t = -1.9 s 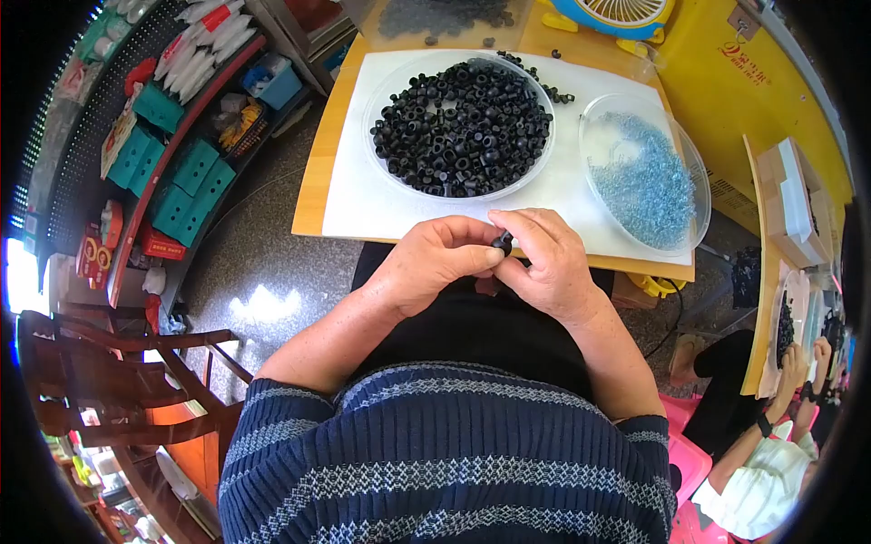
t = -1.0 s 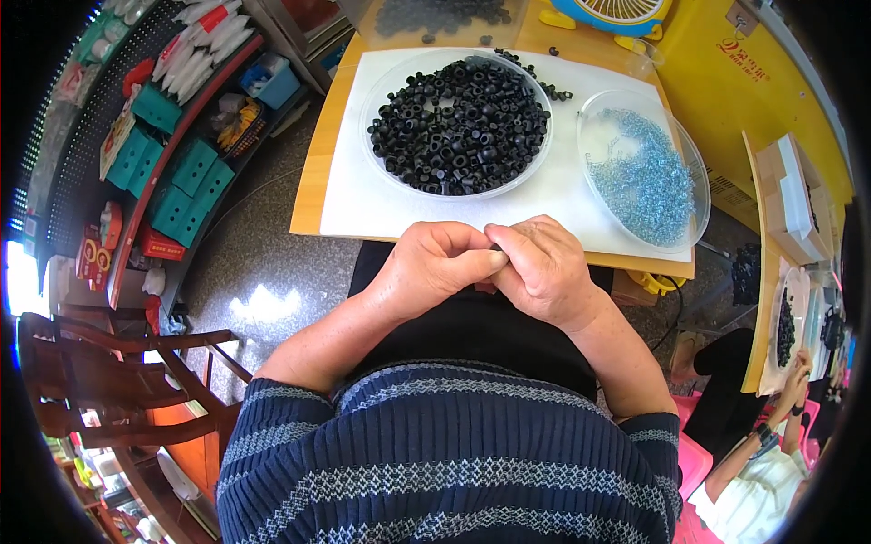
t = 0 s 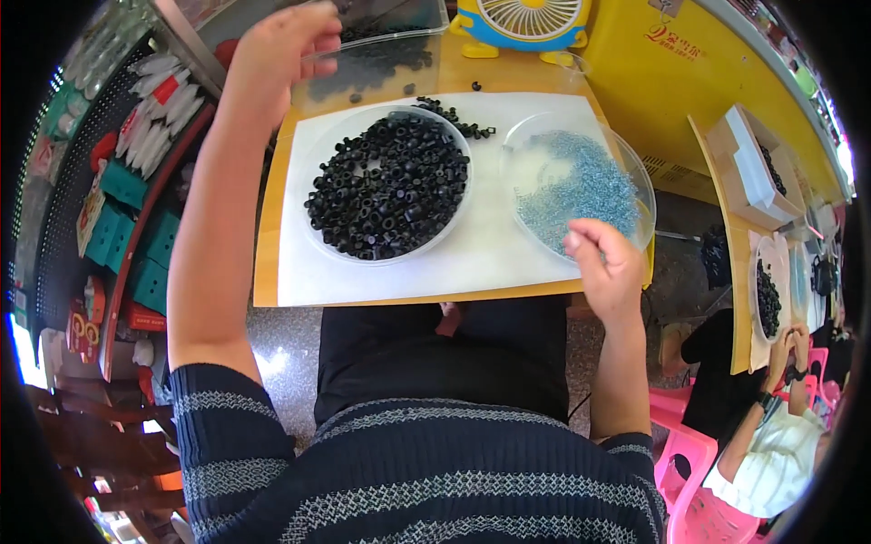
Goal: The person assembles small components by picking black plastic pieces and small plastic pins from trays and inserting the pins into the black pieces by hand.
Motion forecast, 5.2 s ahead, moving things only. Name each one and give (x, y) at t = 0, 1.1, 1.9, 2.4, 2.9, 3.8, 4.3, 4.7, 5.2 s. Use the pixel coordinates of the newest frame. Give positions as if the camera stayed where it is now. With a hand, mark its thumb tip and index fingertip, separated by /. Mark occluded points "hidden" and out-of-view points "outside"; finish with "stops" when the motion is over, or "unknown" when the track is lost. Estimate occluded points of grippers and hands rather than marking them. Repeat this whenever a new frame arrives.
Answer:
black plastic piece: hidden hidden (423, 278) (403, 299) (362, 295) (410, 282) (456, 304) (462, 309) (461, 310)
small black plastic insert: hidden hidden hidden hidden hidden (428, 276) (463, 294) stops
left hand: (328, 2)/(337, 11) (388, 209)/(383, 198) (421, 283)/(422, 237) (405, 303)/(411, 276) (364, 298)/(365, 282) (410, 285)/(414, 266) (458, 310)/(454, 261) (463, 313)/(462, 264) (466, 317)/(464, 271)
right hand: (575, 236)/(575, 224) (560, 171)/(557, 163) (446, 272)/(442, 268) (438, 283)/(446, 275) (414, 235)/(416, 228) (436, 279)/(425, 269) (474, 294)/(463, 281) (490, 292)/(475, 283) (482, 300)/(470, 296)

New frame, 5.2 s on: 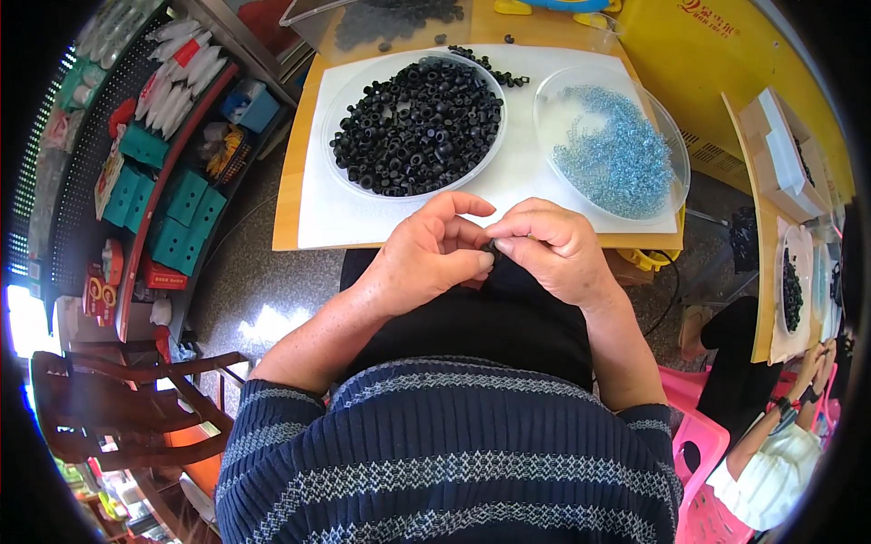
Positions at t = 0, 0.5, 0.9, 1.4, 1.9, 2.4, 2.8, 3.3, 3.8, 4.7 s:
black plastic piece: (489, 249) (488, 249) (495, 251) (498, 258) (498, 250) (493, 265) (495, 267) (483, 284) (481, 261) (475, 294)
left hand: (493, 256)/(493, 209) (486, 238)/(482, 202) (482, 237)/(493, 229) (495, 238)/(503, 244) (497, 240)/(508, 248) (495, 268)/(505, 277) (499, 274)/(508, 272) (520, 328)/(503, 247) (480, 259)/(480, 248) (507, 329)/(501, 251)
right hand: (511, 239)/(498, 233) (494, 261)/(490, 215) (496, 259)/(501, 221) (497, 260)/(499, 226) (498, 260)/(498, 221) (492, 274)/(495, 242) (488, 276)/(490, 246) (470, 301)/(484, 274) (474, 275)/(479, 232) (472, 294)/(507, 285)

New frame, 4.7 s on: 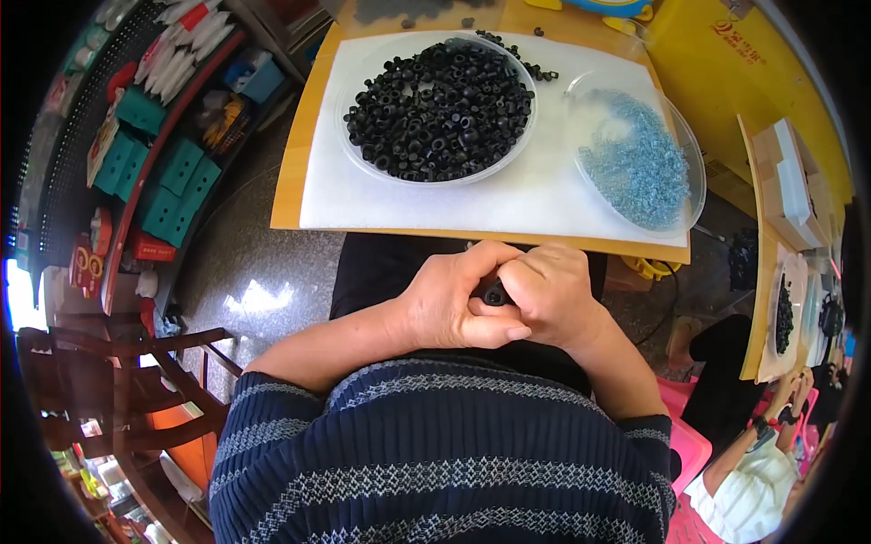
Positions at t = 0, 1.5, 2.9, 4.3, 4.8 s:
black plastic piece: hidden hidden (522, 181) (374, 189) (381, 197)
left hand: (527, 332)/(523, 250) (433, 89)/(438, 83) (523, 187)/(521, 142) (372, 191)/(376, 178) (386, 199)/(386, 186)
right hand: (489, 291)/(527, 286) (621, 146)/(617, 139) (549, 172)/(549, 162) (467, 134)/(459, 123) (451, 146)/(450, 142)

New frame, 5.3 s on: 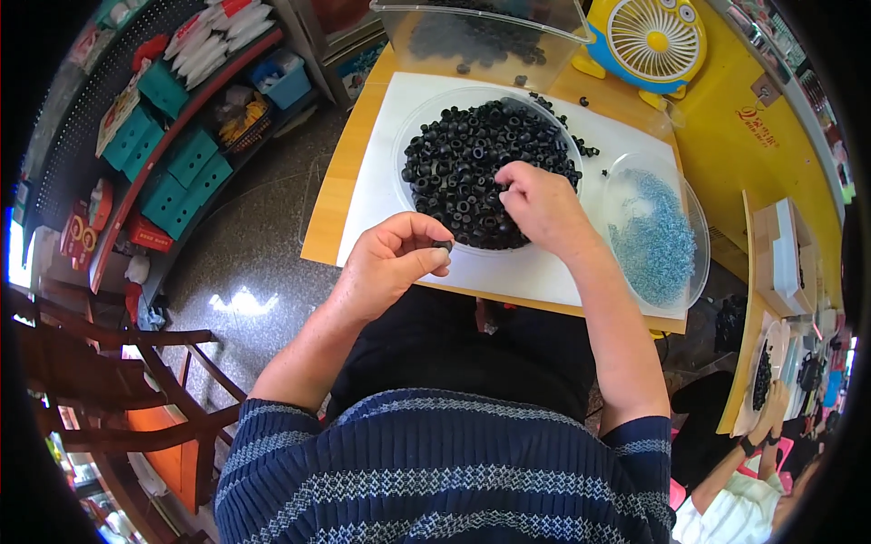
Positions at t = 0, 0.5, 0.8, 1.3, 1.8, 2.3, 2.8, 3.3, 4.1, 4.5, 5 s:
black plastic piece: (442, 245) (492, 228) (512, 239) (531, 267) (547, 285) (550, 292) (555, 298) (560, 298) (562, 311) (565, 341) (567, 316)
small black plastic insert: hidden (519, 197) (522, 224) (560, 256) (558, 278) (562, 284) (561, 291) (568, 285) (567, 300) hidden hidden
left hand: (447, 249)/(449, 236) (494, 231)/(495, 219) (517, 241)/(517, 228) (539, 273)/(536, 240) (550, 288)/(550, 246) (554, 297)/(555, 251) (555, 300)/(555, 256) (557, 280)/(552, 262) (565, 307)/(562, 312) (563, 342)/(574, 335) (573, 324)/(578, 322)
right hand: (511, 192)/(511, 178) (530, 181)/(518, 180) (533, 220)/(525, 215) (575, 256)/(566, 241) (571, 279)/(559, 265) (575, 285)/(566, 273) (568, 298)/(566, 279) (559, 302)/(579, 273) (550, 313)/(568, 282) (553, 346)/(572, 320) (552, 329)/(574, 297)

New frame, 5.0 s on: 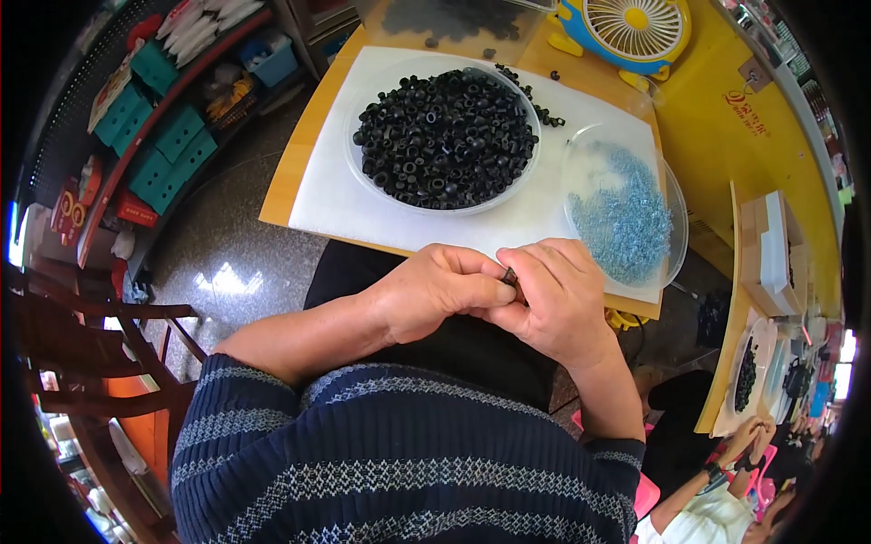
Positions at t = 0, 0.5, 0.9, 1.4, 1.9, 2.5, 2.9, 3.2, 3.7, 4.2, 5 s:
black plastic piece: (509, 277) (525, 296) (502, 263) hidden hidden hidden hidden hidden hidden hidden hidden
left hand: (513, 285)/(522, 285) (523, 301)/(532, 290) (513, 274)/(521, 237) (438, 1)/(433, 4) (438, 150)/(451, 141) (441, 171)/(439, 168) (495, 225)/(521, 201) (573, 407)/(595, 380) (419, 168)/(428, 154) (434, 167)/(435, 150) (497, 157)/(509, 152)
right hand: (494, 292)/(516, 256) (509, 287)/(530, 264) (492, 275)/(510, 241) (629, 216)/(631, 205) (616, 199)/(610, 194) (594, 197)/(589, 190) (606, 180)/(599, 170) (599, 164)/(592, 154) (616, 166)/(614, 162) (628, 183)/(621, 176) (594, 201)/(592, 198)

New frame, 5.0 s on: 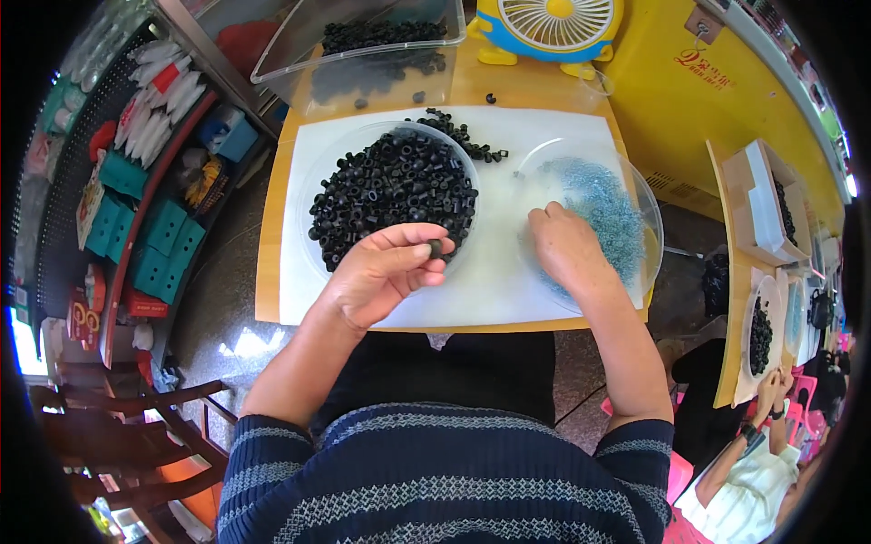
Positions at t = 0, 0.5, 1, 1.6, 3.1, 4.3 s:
black plastic piece: (434, 249) (478, 244) (500, 248) (490, 259) (358, 361) (429, 312)
small light blue pin: hidden hidden (539, 230) (502, 266) hidden hidden
left hand: (427, 241)/(440, 229) (474, 241)/(482, 228) (497, 245)/(502, 232) (482, 245)/(489, 243) (360, 362)/(357, 350) (431, 317)/(418, 271)
right hand: (550, 231)/(548, 228) (547, 231)/(547, 228) (551, 226)/(545, 222) (515, 271)/(513, 262) (395, 207)/(395, 201) (444, 306)/(429, 294)

